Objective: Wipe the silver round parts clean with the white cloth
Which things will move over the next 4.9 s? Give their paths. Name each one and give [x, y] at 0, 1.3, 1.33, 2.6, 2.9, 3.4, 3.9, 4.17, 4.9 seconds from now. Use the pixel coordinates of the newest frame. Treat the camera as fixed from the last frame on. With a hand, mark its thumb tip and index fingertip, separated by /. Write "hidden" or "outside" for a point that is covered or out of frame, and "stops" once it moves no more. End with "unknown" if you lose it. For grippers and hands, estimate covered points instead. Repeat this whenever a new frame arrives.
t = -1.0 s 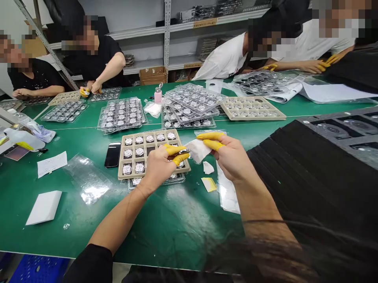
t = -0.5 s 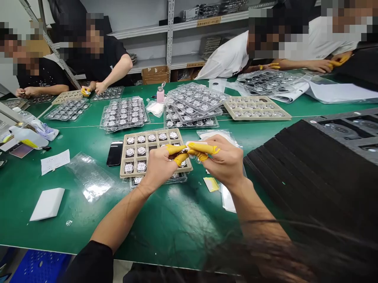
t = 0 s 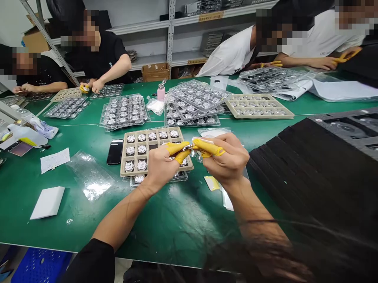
silver round watch case: [185, 149] [182, 151] [182, 150] [184, 148] [184, 147] [179, 142] [182, 149] [182, 143] [180, 147]
left hand: [187, 152]/[191, 145] [185, 154]/[189, 146] [185, 154]/[188, 146] [186, 151]/[189, 144] [188, 151]/[189, 143] [189, 146]/[182, 140] [183, 152]/[186, 145] [188, 147]/[182, 141] [189, 149]/[184, 146]
right hand: [207, 148]/[191, 142] [191, 148]/[187, 146] [191, 148]/[188, 144] [207, 150]/[192, 144] [202, 147]/[192, 143] [204, 144]/[195, 141] [206, 150]/[192, 146] [200, 138]/[197, 136] [187, 143]/[187, 141]

